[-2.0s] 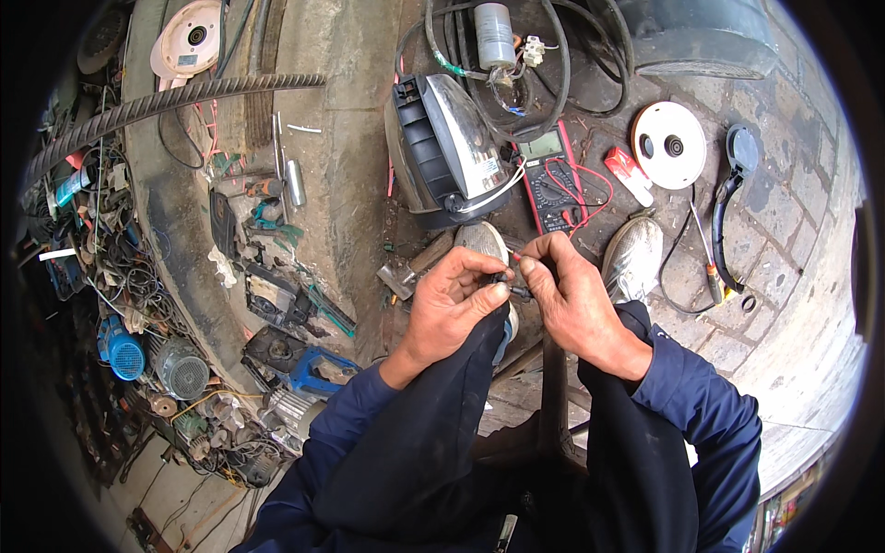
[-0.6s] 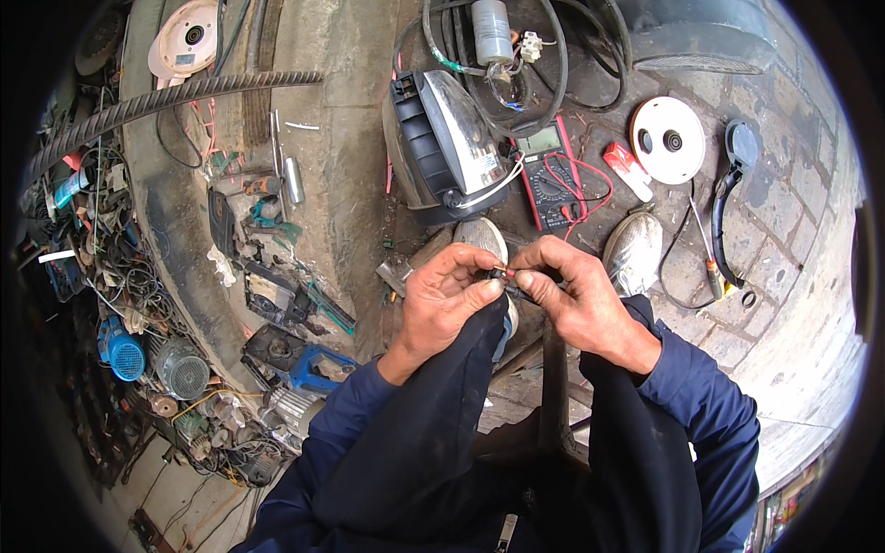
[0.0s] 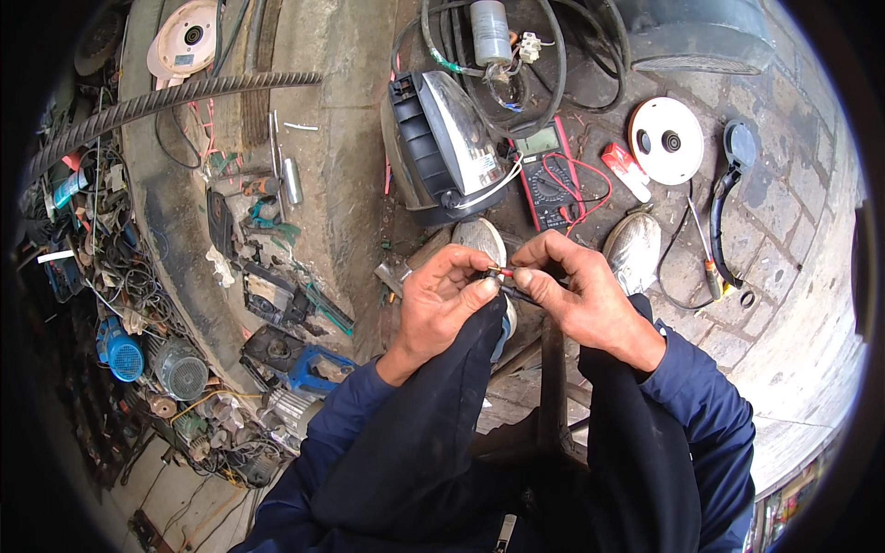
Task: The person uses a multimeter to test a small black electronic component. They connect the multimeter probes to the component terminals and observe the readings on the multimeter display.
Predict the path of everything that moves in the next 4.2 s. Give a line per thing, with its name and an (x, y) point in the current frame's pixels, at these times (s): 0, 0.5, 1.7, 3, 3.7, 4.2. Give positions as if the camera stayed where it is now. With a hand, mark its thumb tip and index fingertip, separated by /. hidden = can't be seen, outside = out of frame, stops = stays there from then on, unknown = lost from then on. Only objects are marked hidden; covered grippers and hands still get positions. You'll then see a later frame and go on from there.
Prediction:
small black electronic component: (488, 274) (484, 252) (492, 254) (481, 250) (496, 262) (478, 268)
red multimeter probe: (507, 272) (532, 257) (535, 224) (519, 174) (524, 145) (535, 266)
black multimeter probe: (517, 293) (505, 277) (536, 263) (531, 242) (535, 285) (521, 285)
left hand: (491, 285)/(487, 261) (471, 254)/(482, 244) (476, 240)/(488, 232) (467, 231)/(476, 221) (495, 267)/(497, 250) (484, 280)/(469, 244)
right hand: (523, 276)/(522, 266) (527, 322)/(515, 302) (496, 268)/(489, 289) (495, 292)/(499, 309) (556, 162)/(551, 152) (554, 283)/(551, 253)

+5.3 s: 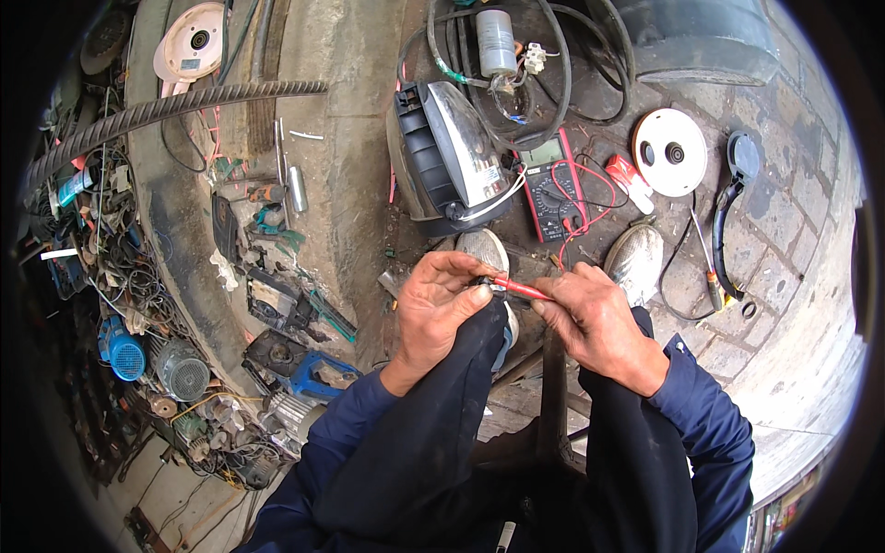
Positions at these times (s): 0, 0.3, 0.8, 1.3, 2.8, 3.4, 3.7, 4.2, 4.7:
small black electronic component: (483, 282) (487, 282) (490, 288) (495, 295) (480, 285) (489, 266) stops
red multimeter probe: (528, 290) (527, 292) (513, 292) (516, 290) (528, 279) (541, 238) (538, 228) stops
black multimeter probe: (517, 296) (516, 295) hidden hidden (516, 305) (534, 272) (529, 261) stops
left hand: (483, 294)/(469, 263) (485, 293)/(474, 266) (494, 304)/(485, 265) (498, 314)/(494, 281) (489, 300)/(485, 273) (470, 253)/(488, 241) stops
right hand: (539, 309)/(537, 288) (522, 309)/(531, 289) (509, 306)/(509, 304) (514, 302)/(513, 314) (533, 294)/(534, 261) (498, 282)/(481, 303) (505, 268)/(484, 281) stops

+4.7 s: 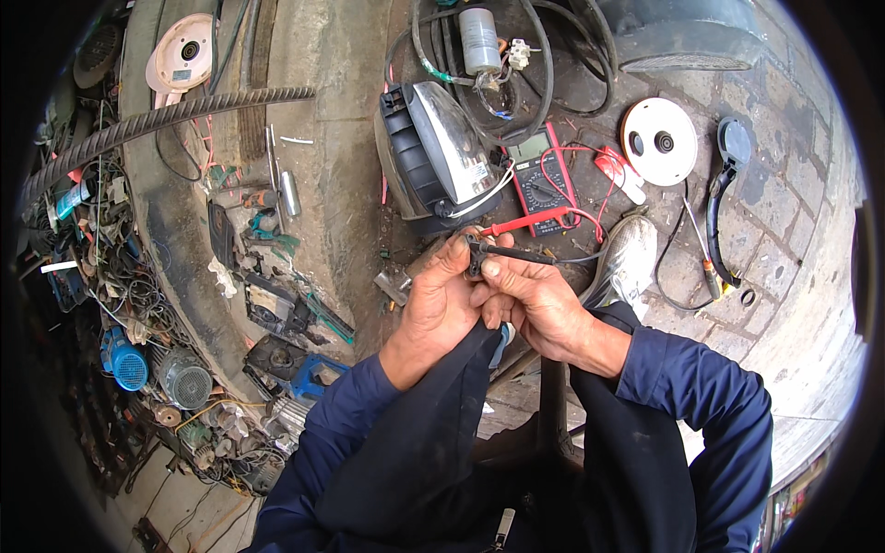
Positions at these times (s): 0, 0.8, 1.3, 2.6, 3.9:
black multimeter probe: (519, 254) (526, 271) (523, 263) (525, 273) (526, 271)

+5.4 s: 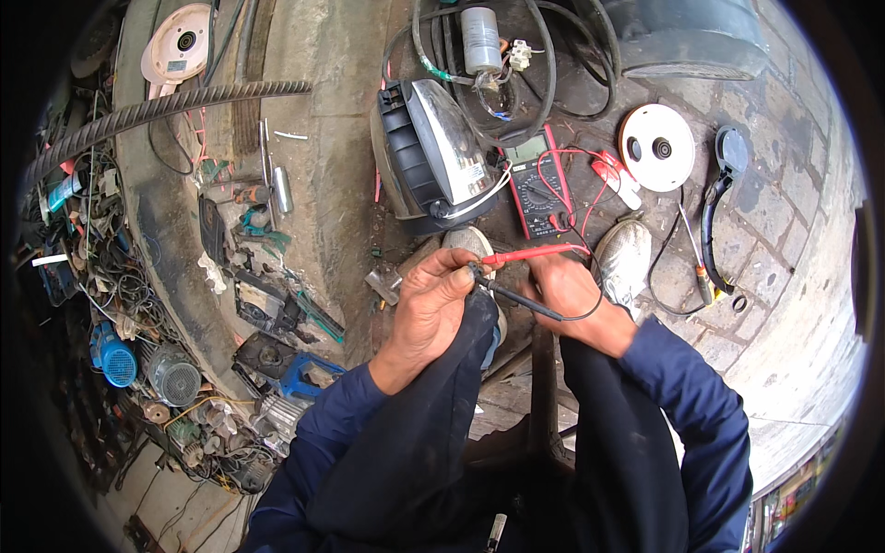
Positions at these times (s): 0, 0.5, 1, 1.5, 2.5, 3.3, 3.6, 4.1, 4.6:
small black electronic component: (474, 270) (491, 282) (481, 275) (479, 264) (472, 263) (472, 264) (470, 267) stops
red multimeter probe: (528, 253) (528, 274) (529, 270) (527, 252) (508, 247) (511, 251) (505, 260) (504, 260) (500, 272)
black multimeter probe: (520, 299) (512, 301) (502, 282) (505, 262) (500, 296) (498, 300) (495, 302) (495, 306) (497, 310)
left hand: (462, 277)/(469, 258) (492, 291)/(496, 269) (481, 280)/(489, 250) (492, 269)/(496, 253) (485, 264)/(492, 251) (488, 268)/(492, 256) (484, 269)/(489, 260) (490, 274)/(492, 262) (487, 275)/(489, 271)
right hand: (527, 291)/(528, 264) (521, 314)/(533, 255) (513, 289)/(529, 297) (517, 264)/(527, 272) (518, 254)/(518, 223) (527, 256)/(526, 231) (521, 269)/(517, 243) (519, 270)/(519, 248) (511, 281)/(517, 267)

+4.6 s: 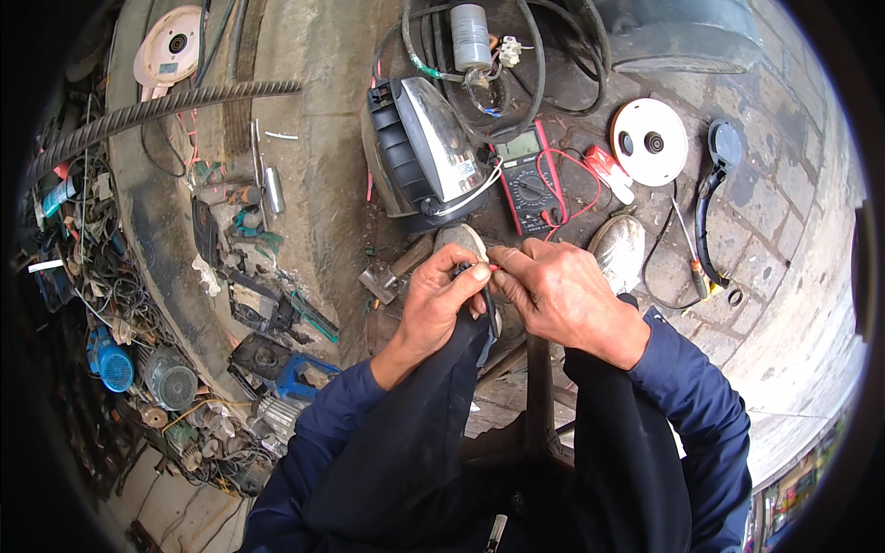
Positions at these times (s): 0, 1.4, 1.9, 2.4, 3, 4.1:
small black electronic component: (462, 270) (481, 258) hidden hidden hidden hidden
red multimeter probe: (492, 268) (570, 252) (611, 225) (593, 223) (535, 269) (517, 277)
black multimeter probe: (489, 307) (561, 252) (602, 223) (581, 220) (528, 287) (548, 218)
left hand: (479, 272)/(482, 268) (499, 256)/(494, 250) (503, 242)/(504, 232) (519, 260)/(514, 229) (517, 254)/(529, 244) (515, 243)/(522, 245)
right hand: (503, 278)/(509, 264) (568, 266)/(574, 266) (603, 230)/(605, 243) (578, 233)/(581, 238) (526, 268)/(529, 260) (559, 214)/(568, 213)

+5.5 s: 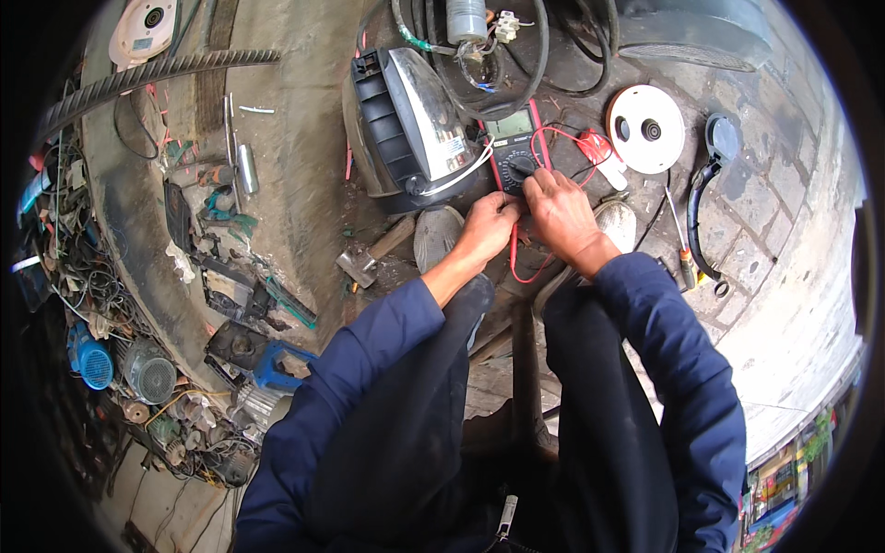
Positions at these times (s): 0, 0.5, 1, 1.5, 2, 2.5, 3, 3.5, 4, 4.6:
red multimeter probe: (514, 242) (513, 242) (513, 244) (515, 246) (514, 245) (518, 249) (521, 242) (515, 246) (538, 236) (585, 207)
black multimeter probe: hidden hidden hidden (553, 215) (591, 210) (602, 206) (613, 201) (624, 196) (620, 183) (620, 183)
left hand: (520, 201)/(527, 207) (519, 202)/(525, 208) (519, 205)/(525, 207) (521, 205)/(526, 209) (520, 206)/(525, 211) (525, 206)/(529, 211) (528, 192)/(524, 202) (525, 203)/(525, 213) (536, 202)/(543, 214) (526, 219)/(536, 214)
right hand: (532, 210)/(535, 195) (530, 205)/(537, 191) (541, 194)/(548, 189) (561, 202)/(567, 195) (575, 209)/(579, 203) (546, 202)/(564, 200) (544, 199)/(555, 194) (619, 197)/(629, 200) (538, 244)/(550, 233) (584, 215)/(573, 185)

